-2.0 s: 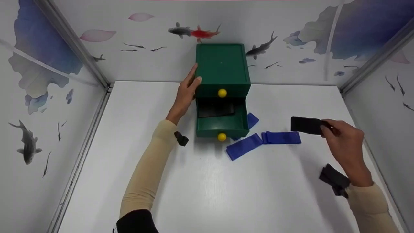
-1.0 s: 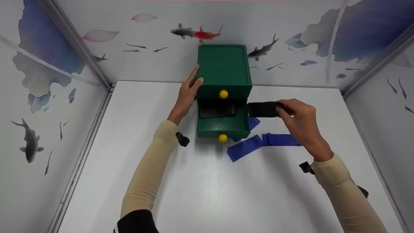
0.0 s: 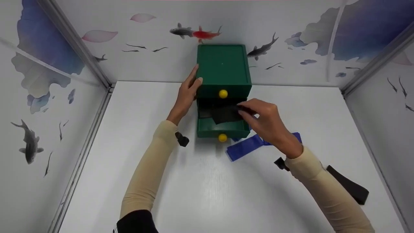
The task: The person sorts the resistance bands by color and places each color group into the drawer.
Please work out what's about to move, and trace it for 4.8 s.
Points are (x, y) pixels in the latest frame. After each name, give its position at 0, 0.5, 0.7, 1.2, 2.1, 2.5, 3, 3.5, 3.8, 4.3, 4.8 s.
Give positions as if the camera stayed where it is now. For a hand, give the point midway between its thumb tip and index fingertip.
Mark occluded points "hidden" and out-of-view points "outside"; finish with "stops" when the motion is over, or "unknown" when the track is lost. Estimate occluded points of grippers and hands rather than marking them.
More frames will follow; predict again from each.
black resistance band: (228, 114) (209, 121) (211, 118) (215, 123) stops
right hand: (241, 111) (224, 114) (225, 113) (227, 116) (233, 117) (238, 114) (263, 118) (290, 135) (305, 142) (328, 156) (341, 169)

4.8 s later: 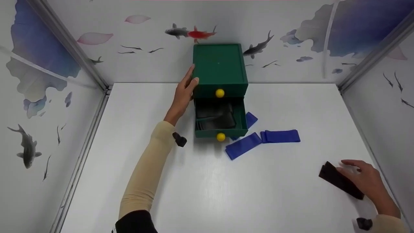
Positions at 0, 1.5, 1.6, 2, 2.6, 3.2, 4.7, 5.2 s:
black resistance band: (341, 181) (340, 179) (341, 178) (329, 165) (302, 155) (293, 142) (256, 115) (242, 114)
right hand: (339, 165) (356, 182) (355, 179) (341, 162) (317, 151) (307, 141) (274, 112) (262, 110)

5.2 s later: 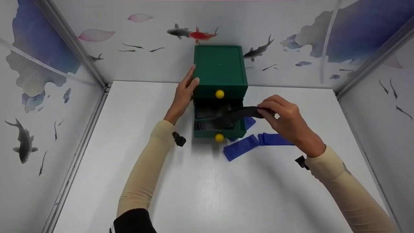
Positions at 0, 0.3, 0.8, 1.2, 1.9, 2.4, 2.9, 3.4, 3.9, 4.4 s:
black resistance band: (245, 113) (231, 114) (216, 115) (212, 115) (212, 115) (213, 114) (214, 114) (213, 115) (214, 115) (216, 112)
right hand: (261, 112) (248, 113) (231, 111) (223, 112) (221, 112) (226, 108) (229, 109) (226, 112) (232, 112) (236, 110)

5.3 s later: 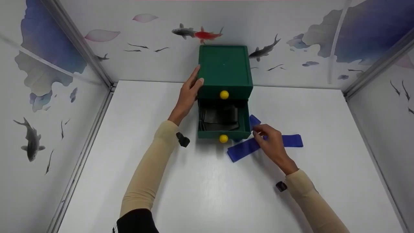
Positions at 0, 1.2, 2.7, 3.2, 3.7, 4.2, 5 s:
green drawer with yellow knob: (224, 123) (224, 123) (224, 114) (223, 109) (223, 106) stops
right hand: (255, 131) (232, 143) (227, 128) (227, 119) (226, 111) (226, 108) (226, 119)

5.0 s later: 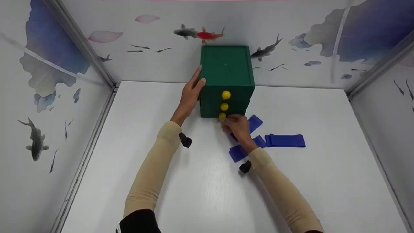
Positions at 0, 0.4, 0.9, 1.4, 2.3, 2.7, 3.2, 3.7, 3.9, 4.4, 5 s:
green drawer with yellow knob: (223, 114) (222, 114) (223, 116) (222, 118) (222, 125) stops
blue resistance band: (254, 124) (254, 124) (254, 124) (254, 124) (254, 124) (254, 124) (254, 124) (250, 126) (250, 126) (258, 125) (271, 110)
right hand: (227, 119) (225, 118) (224, 122) (224, 127) (223, 140) (234, 140) (263, 127) (261, 121) (260, 123) (271, 121) (279, 111)

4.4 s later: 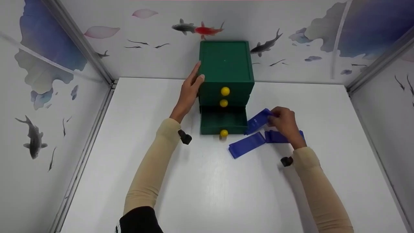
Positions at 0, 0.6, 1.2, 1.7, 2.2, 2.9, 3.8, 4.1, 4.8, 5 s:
blue resistance band: (258, 121) (271, 107) (242, 108) (222, 113) (220, 118) (222, 120) (226, 119) stops
right hand: (271, 117) (279, 107) (254, 106) (229, 112) (230, 115) (234, 117) (257, 127) (261, 135) (263, 139) (262, 140)

